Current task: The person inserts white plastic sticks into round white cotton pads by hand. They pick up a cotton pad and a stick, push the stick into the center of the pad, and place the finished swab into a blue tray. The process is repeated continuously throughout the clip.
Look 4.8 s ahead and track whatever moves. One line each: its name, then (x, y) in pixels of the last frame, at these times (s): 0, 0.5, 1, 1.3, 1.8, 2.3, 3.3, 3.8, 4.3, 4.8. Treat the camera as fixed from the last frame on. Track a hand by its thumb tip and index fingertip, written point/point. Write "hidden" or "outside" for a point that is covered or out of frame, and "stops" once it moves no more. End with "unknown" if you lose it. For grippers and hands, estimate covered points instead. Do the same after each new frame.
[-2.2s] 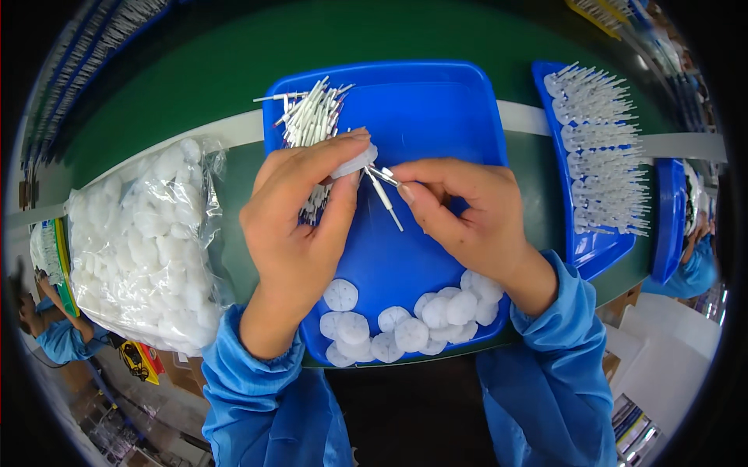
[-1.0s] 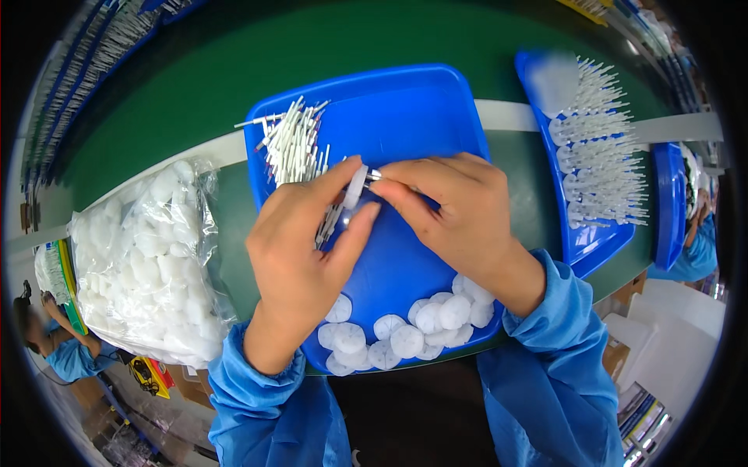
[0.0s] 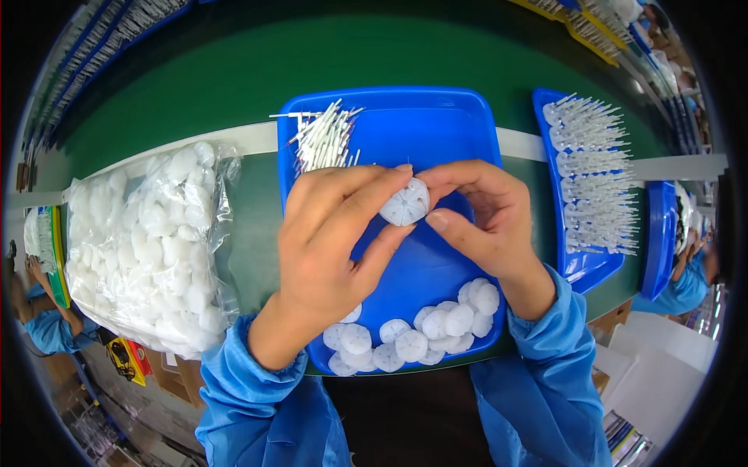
round white disc: (404, 202) (414, 213) (359, 176) (343, 169) (365, 167) (367, 178) (376, 187) (389, 197) (400, 205) (348, 180)
thin white stick: hidden hidden (381, 196) (375, 209) (394, 209) (397, 209) hidden hidden hidden hidden
thin white stick: hidden hidden hidden hidden (438, 188) (403, 189) (426, 193) (411, 203) (393, 214) (372, 227)
thin white stick: hidden hidden hidden hidden (388, 143) (388, 143) (388, 143) (388, 143) (388, 143) (376, 161)
left hand: (399, 225)/(404, 175) (400, 227)/(418, 184) (365, 199)/(363, 145) (342, 178)/(343, 136) (359, 183)/(362, 148) (360, 194)/(369, 154) (384, 214)/(377, 167) (389, 222)/(393, 170) (395, 226)/(408, 178) (349, 185)/(352, 151)
right hand: (427, 213)/(421, 180) (423, 207)/(427, 188) (423, 207)/(418, 176) (380, 230)/(368, 220) (424, 203)/(430, 189) (407, 204)/(406, 188) (397, 196)/(402, 181) (410, 202)/(407, 174) (412, 206)/(417, 183) (406, 161)/(394, 151)

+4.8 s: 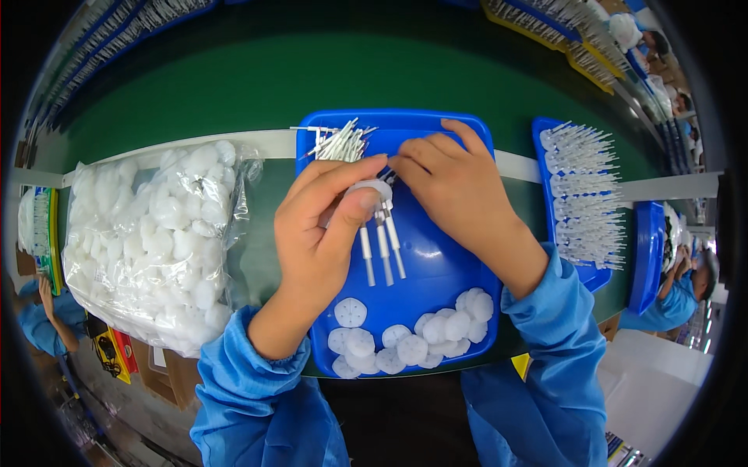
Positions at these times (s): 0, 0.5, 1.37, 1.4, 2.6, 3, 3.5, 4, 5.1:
round white disc: (372, 190) (382, 187) (392, 189) (392, 189) (406, 213) (420, 221) (351, 175) (392, 199) (397, 200)
thin white stick: (392, 233) (406, 228) hidden hidden hidden hidden hidden hidden hidden
thin white stick: (390, 176) (423, 200) (419, 202) (419, 202) hidden hidden (394, 207) (410, 241) hidden
thin white stick: hidden hidden hidden hidden hidden hidden hidden (427, 176) (422, 209)
left hand: (373, 195)/(377, 164) (378, 198)/(384, 156) (381, 209)/(396, 175) (382, 210)/(398, 176) (401, 232)/(413, 188) (411, 238)/(427, 192) (356, 194)/(368, 155) (377, 200)/(398, 176) (384, 219)/(399, 182)
right hand: (417, 178)/(408, 168) (427, 213)/(423, 190) (417, 219)/(417, 200) (417, 218)/(418, 201) (424, 219)/(422, 187) (432, 215)/(435, 197) (440, 214)/(440, 199) (436, 185)/(427, 173) (425, 224)/(426, 206)

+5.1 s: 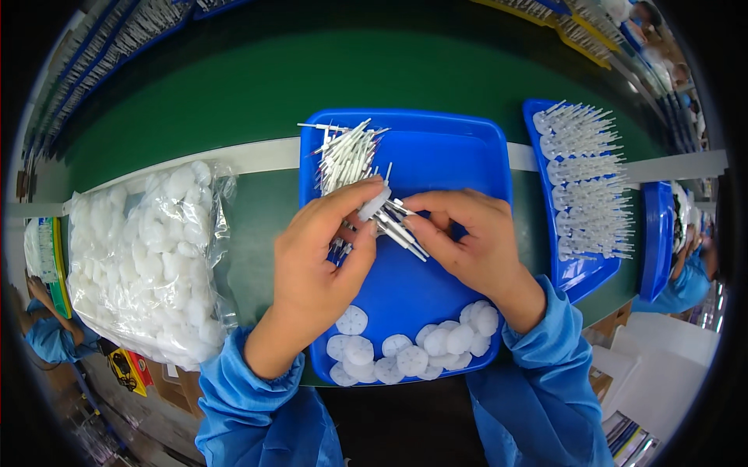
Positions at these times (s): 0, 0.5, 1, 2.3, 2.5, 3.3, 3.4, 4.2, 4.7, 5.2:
round white disc: (374, 203) (356, 201) (358, 210) (379, 230) (383, 236) (409, 266) (400, 266) (562, 271) (567, 251) hidden
round white disc: (352, 320) (352, 320) (352, 320) (352, 320) (352, 320) (352, 320) (352, 320) (352, 320) (352, 320) (332, 333)
left hand: (363, 225)/(374, 185) (350, 222)/(358, 183) (355, 227)/(364, 194) (388, 252)/(389, 204) (388, 254)/(394, 207) (362, 291)/(356, 219) (360, 290)/(376, 227) (324, 295)/(341, 280) (332, 282)/(344, 260) (314, 340)/(336, 316)
right hand: (409, 226)/(407, 207) (389, 218)/(397, 205) (400, 225)/(411, 216) (407, 237)/(402, 215) (405, 235)/(404, 219) (440, 273)/(435, 263) (439, 279)/(434, 268) (571, 286)/(579, 281) (574, 283)/(579, 291) (377, 205)/(371, 198)

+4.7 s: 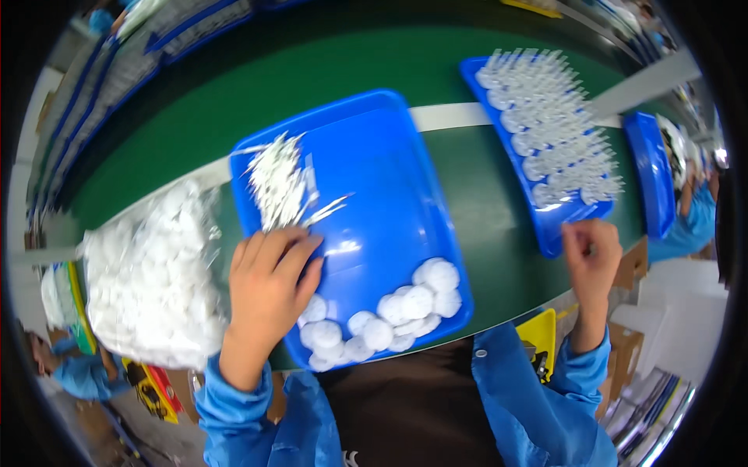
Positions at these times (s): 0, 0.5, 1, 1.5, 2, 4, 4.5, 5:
round white disc: (313, 308) (312, 311) (286, 195) (292, 174) (301, 182) (316, 195) (312, 195) (251, 173)
thin white stick: hidden hidden (350, 166) (345, 188) (324, 186) hidden hidden (301, 191)
thin white stick: hidden hidden (318, 264) (318, 264) (318, 264) (318, 264) (318, 264) (321, 215)
left hand: (311, 266)/(315, 242) (304, 324)/(317, 296) (302, 202)/(300, 169) (307, 190)/(295, 155) (301, 198)/(302, 167) (335, 205)/(322, 174) (323, 210)/(309, 164) (267, 184)/(257, 150)
right hand: (563, 226)/(570, 233) (337, 189)/(330, 183) (351, 178)/(347, 158) (341, 194)/(335, 176) (327, 199)/(336, 191) (343, 208)/(335, 172) (347, 187)/(353, 185) (357, 229)/(344, 216)

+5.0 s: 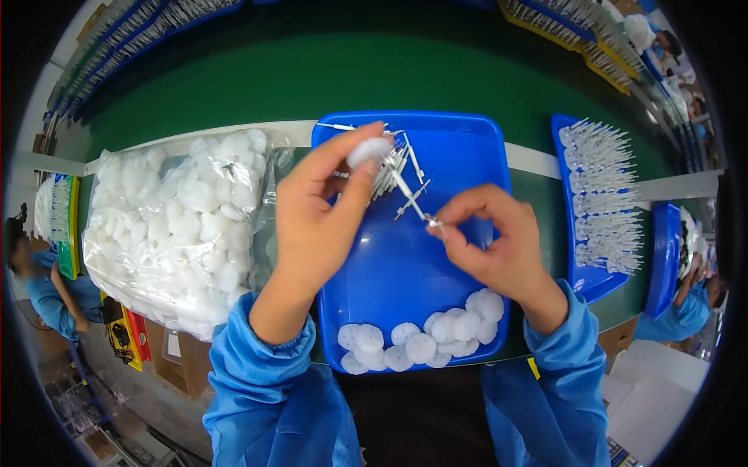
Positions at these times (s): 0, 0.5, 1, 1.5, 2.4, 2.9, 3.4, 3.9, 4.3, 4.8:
round white disc: (370, 152) (381, 172) (391, 181) (408, 200) (425, 211) (429, 219) (379, 162) (403, 187) (395, 181) (408, 196)
thin white stick: (404, 188) (408, 210) (413, 213) hidden hidden hidden (397, 208) (408, 235) (415, 224) (429, 230)
thin white stick: (434, 222) (433, 197) (430, 193) (428, 192) hidden hidden (402, 204) (426, 223) (431, 205) hidden
left hand: (369, 167)/(370, 128) (383, 184)/(389, 148) (388, 192)/(404, 161) (399, 213)/(414, 178) (420, 230)/(431, 185) (424, 234)/(436, 192) (367, 170)/(383, 142) (400, 199)/(410, 165) (395, 193)/(403, 159) (401, 210)/(412, 177)
right hand: (440, 241)/(436, 226) (443, 216)/(439, 195) (437, 212)/(428, 191) (423, 205)/(429, 197) (433, 222)/(437, 190) (439, 220)/(443, 196) (437, 224)/(429, 213) (436, 208)/(435, 188) (433, 211)/(431, 192) (428, 201)/(429, 190)

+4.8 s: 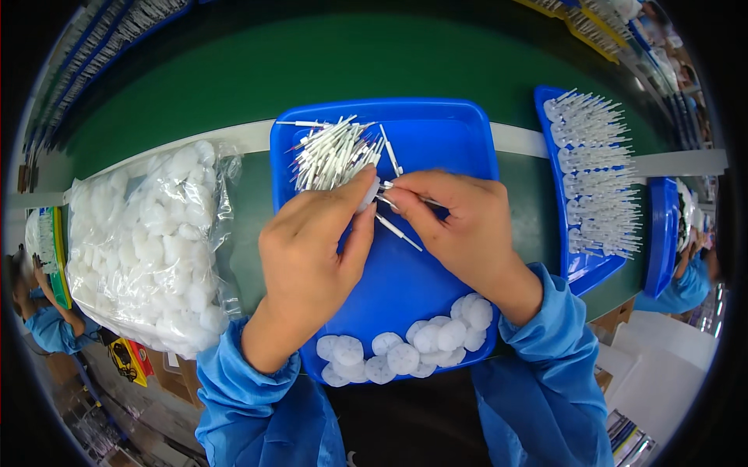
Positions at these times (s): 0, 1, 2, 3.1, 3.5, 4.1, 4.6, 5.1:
round white disc: (369, 194) (390, 200) (353, 176) (380, 191) (372, 187) (381, 194) (390, 205) (395, 210)
thin white stick: (396, 231) hidden (370, 232) hidden hidden hidden hidden hidden
thin white stick: (418, 196) hidden (393, 209) hidden hidden hidden hidden hidden
thin white stick: hidden hidden (421, 170) (396, 188) (392, 181) (426, 197) hidden hidden
left hand: (364, 210)/(371, 172) (384, 227)/(397, 171) (348, 188)/(355, 139) (371, 208)/(381, 173) (368, 211)/(373, 167) (384, 215)/(371, 166) (387, 231)/(393, 180) (387, 228)/(400, 185)
right hand: (395, 197)/(395, 184) (409, 204)/(408, 176) (426, 184)/(421, 171) (393, 199)/(402, 189) (393, 192)/(403, 185) (403, 200)/(404, 180) (411, 208)/(406, 179) (406, 216)/(407, 190)

